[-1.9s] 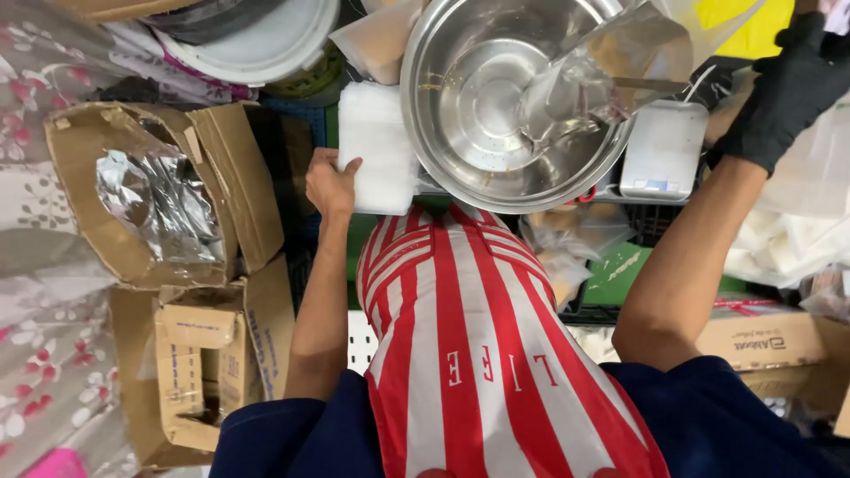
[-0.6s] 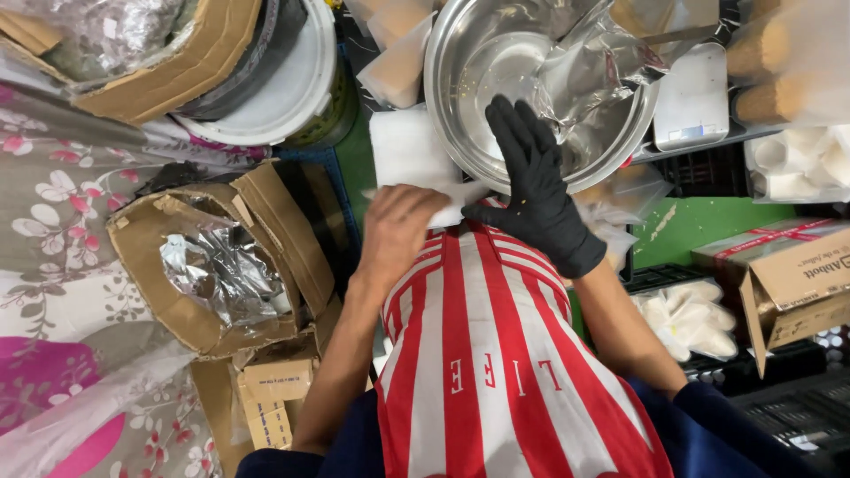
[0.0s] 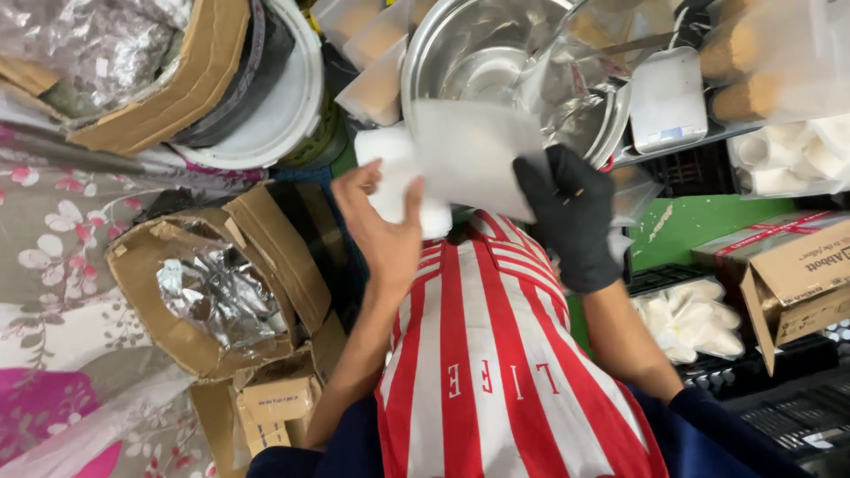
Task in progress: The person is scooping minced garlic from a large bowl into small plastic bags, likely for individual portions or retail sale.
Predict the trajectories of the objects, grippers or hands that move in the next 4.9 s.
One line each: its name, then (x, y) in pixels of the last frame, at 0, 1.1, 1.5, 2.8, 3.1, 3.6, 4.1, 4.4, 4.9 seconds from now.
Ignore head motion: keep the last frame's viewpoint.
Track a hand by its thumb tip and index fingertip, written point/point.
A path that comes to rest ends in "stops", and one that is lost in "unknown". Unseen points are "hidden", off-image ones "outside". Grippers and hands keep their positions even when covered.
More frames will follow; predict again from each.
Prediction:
translucent plastic pouch: (475, 157) (508, 157) (473, 130) (434, 52) (443, 57) (488, 82) (478, 96) (469, 102) (469, 97)
left hand: (419, 180)/(380, 164) (508, 209)/(490, 219) (477, 185)/(476, 195) (460, 135)/(487, 86) (508, 149)/(532, 90) (417, 78)/(404, 61) (428, 84)/(400, 71) (416, 76)/(411, 82) (417, 53)/(415, 69)
right hand: (523, 170)/(532, 173) (507, 211)/(518, 209) (474, 175)/(480, 175) (507, 96)/(507, 115) (505, 97)/(489, 82) (550, 78)/(545, 109) (538, 95)/(534, 119) (520, 109)/(522, 133) (516, 130)/(512, 140)

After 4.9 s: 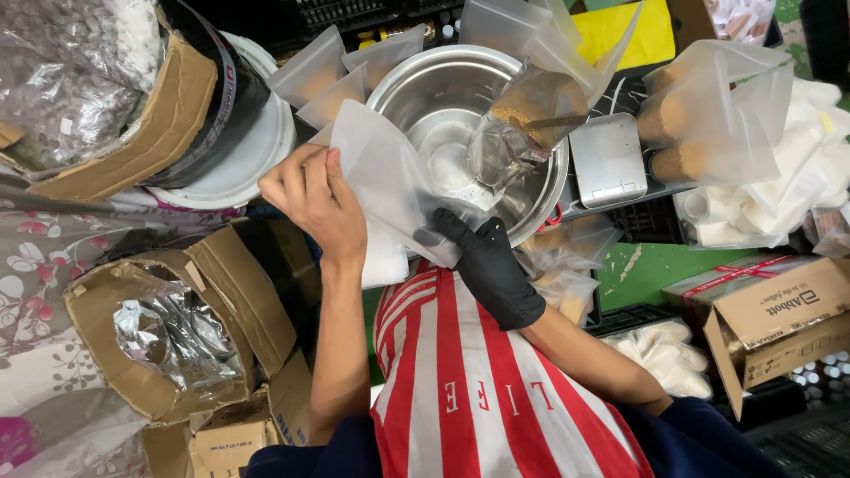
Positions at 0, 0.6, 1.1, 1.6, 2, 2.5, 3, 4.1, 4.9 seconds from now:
translucent plastic pouch: (388, 179) (402, 188) (407, 193) (372, 319) (395, 225) (474, 199) (435, 161) (487, 126) (487, 126)
foil bag of minced garlic: (525, 127) (525, 127) (525, 127) (525, 127) (525, 127) (525, 127) (525, 127) (525, 127) (541, 110)
red-handled scissors: (554, 215) (554, 215) (554, 215) (554, 215) (554, 215) (554, 215) (554, 215) (554, 215) (569, 231)
metal spoon: (547, 123) (547, 123) (547, 123) (547, 123) (547, 123) (548, 114) (549, 104) hidden (484, 181)
left hand: (332, 146)/(336, 155) (349, 168)/(342, 161) (269, 200)/(270, 185) (420, 333)/(450, 251) (410, 224)/(403, 162) (430, 171)/(443, 139) (457, 161)/(383, 128) (518, 167)/(482, 164) (546, 144)/(534, 147)
right hand: (435, 207)/(434, 214) (442, 212)/(438, 214) (484, 192)/(478, 211) (407, 293)/(420, 307) (648, 121)/(651, 105) (509, 110)/(521, 107) (580, 87)/(575, 77) (572, 211)/(570, 202) (569, 245)/(574, 226)

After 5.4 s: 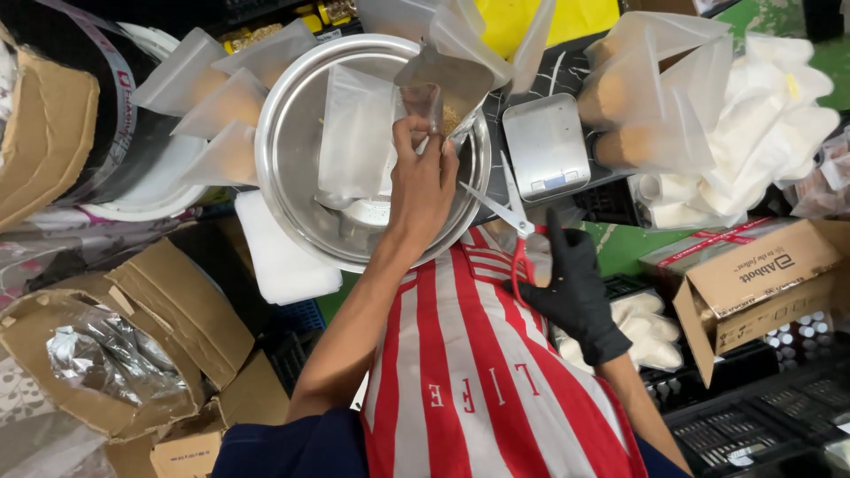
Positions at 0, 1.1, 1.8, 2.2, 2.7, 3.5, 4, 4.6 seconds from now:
translucent plastic pouch: (356, 137) (356, 137) (356, 137) (356, 137) (356, 137) (356, 137) (357, 152) (311, 217)
foil bag of minced garlic: (445, 100) (431, 135) (422, 132) stops
silver foil bag top: hidden (468, 136) (466, 101) (306, 99) (289, 143) (75, 373) (68, 337) (68, 337)
red-handled scissors: (518, 228) (461, 169) (455, 133) (523, 202) hidden hidden (494, 201) (494, 201)
left hand: (448, 144)/(445, 149) (500, 186)/(496, 184) (495, 189)/(495, 180) (320, 186)/(325, 162) (308, 221)/(312, 200) (108, 386)/(141, 377) (249, 219)/(237, 201) (272, 229)/(209, 128)
right hand: (513, 288)/(549, 212) (481, 201)/(493, 159) (478, 168)/(490, 132) (516, 205)/(533, 181) (485, 196)/(489, 181) (401, 156)/(397, 156) (351, 196)/(345, 186) (360, 272)/(354, 274)

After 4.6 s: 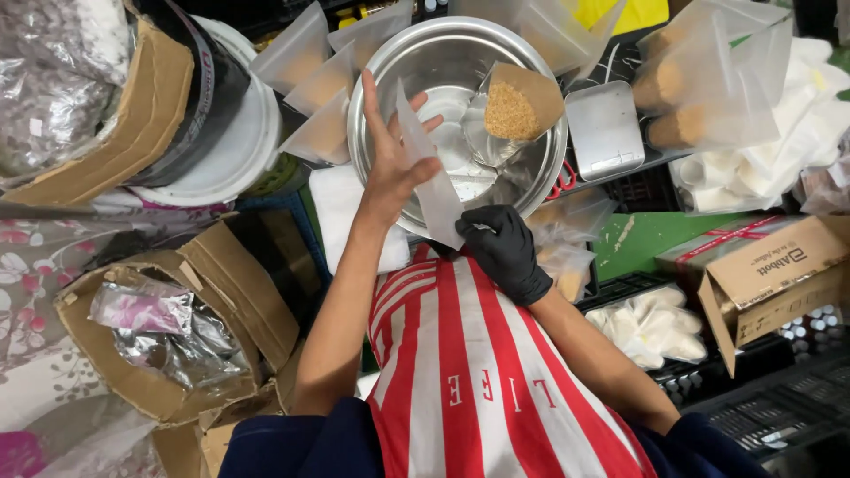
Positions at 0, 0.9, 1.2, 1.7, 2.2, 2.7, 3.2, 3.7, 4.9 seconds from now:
translucent plastic pouch: (429, 173) (436, 170) (458, 167) (482, 203) (421, 166) (395, 186) (407, 174) (451, 155) (465, 133)
metal spoon: (471, 162) (471, 162) (471, 162) (471, 162) (471, 162) (473, 173) (536, 136) (576, 81) (610, 94)
left hand: (433, 164)/(363, 77) (463, 197)/(426, 116) (504, 203)/(465, 103) (508, 222)/(512, 123) (451, 168)/(413, 110) (382, 176)/(351, 158) (356, 141)/(362, 137) (450, 140)/(404, 116) (502, 162)/(446, 92)
right hand: (466, 229)/(464, 230) (486, 154)/(486, 154) (476, 193)/(464, 171) (491, 184)/(487, 173) (505, 127)/(495, 121) (452, 189)/(448, 178) (580, 151)/(525, 160) (603, 78)/(579, 74) (659, 65)/(634, 82)

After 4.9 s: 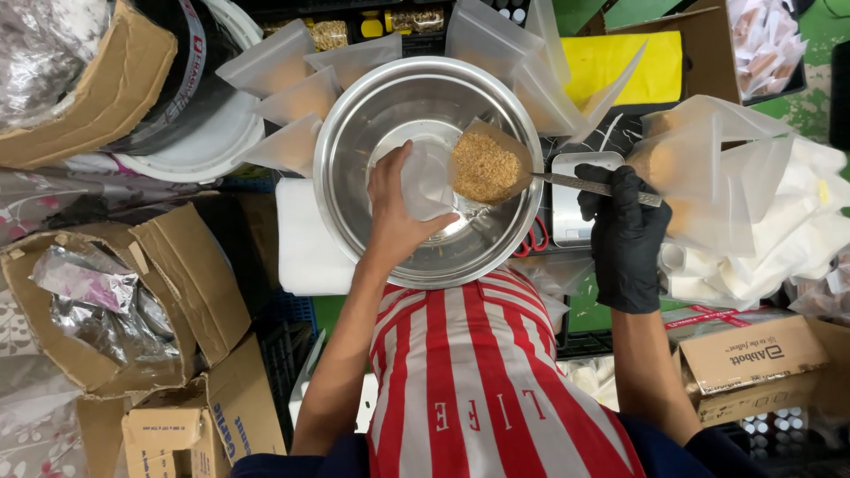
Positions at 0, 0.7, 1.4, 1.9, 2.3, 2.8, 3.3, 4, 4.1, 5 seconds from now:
translucent plastic pouch: (426, 182) (428, 181) (436, 187) (432, 177) (447, 178) (436, 178) (432, 183) (425, 180) (436, 179) (445, 189)
metal spoon: (571, 182) (534, 188) (533, 195) (564, 183) (512, 196) (538, 181) (530, 196) (567, 176) (568, 174) (515, 191)
left hand: (456, 220)/(407, 140) (461, 219)/(413, 149) (467, 226)/(421, 150) (453, 219)/(416, 136) (470, 228)/(440, 135) (457, 212)/(419, 147) (460, 226)/(417, 149) (445, 212)/(405, 142) (452, 214)/(419, 141) (475, 232)/(431, 158)
right hand: (620, 168)/(595, 177) (564, 198)/(558, 201) (562, 187)/(542, 185) (607, 171)/(581, 175) (521, 191)/(512, 192) (566, 176)/(554, 176) (564, 186)/(541, 190) (630, 160)/(591, 167) (629, 156)/(592, 162) (545, 174)/(517, 180)

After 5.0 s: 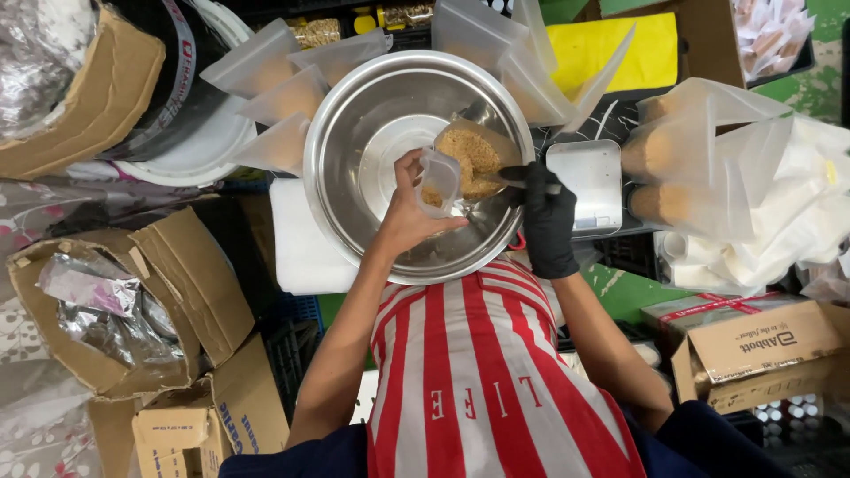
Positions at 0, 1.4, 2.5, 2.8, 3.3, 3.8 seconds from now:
metal spoon: (507, 182) (528, 169) (536, 174) (506, 192) (503, 192) (548, 182)
left hand: (469, 225)/(422, 151) (461, 223)/(409, 157) (455, 213)/(420, 137) (461, 209)/(408, 136) (464, 213)/(415, 148) (454, 210)/(401, 141)
right hand: (537, 163)/(510, 171) (545, 164)/(536, 178) (588, 152)/(571, 170) (510, 216)/(518, 203) (527, 172)/(513, 182) (595, 167)/(573, 180)

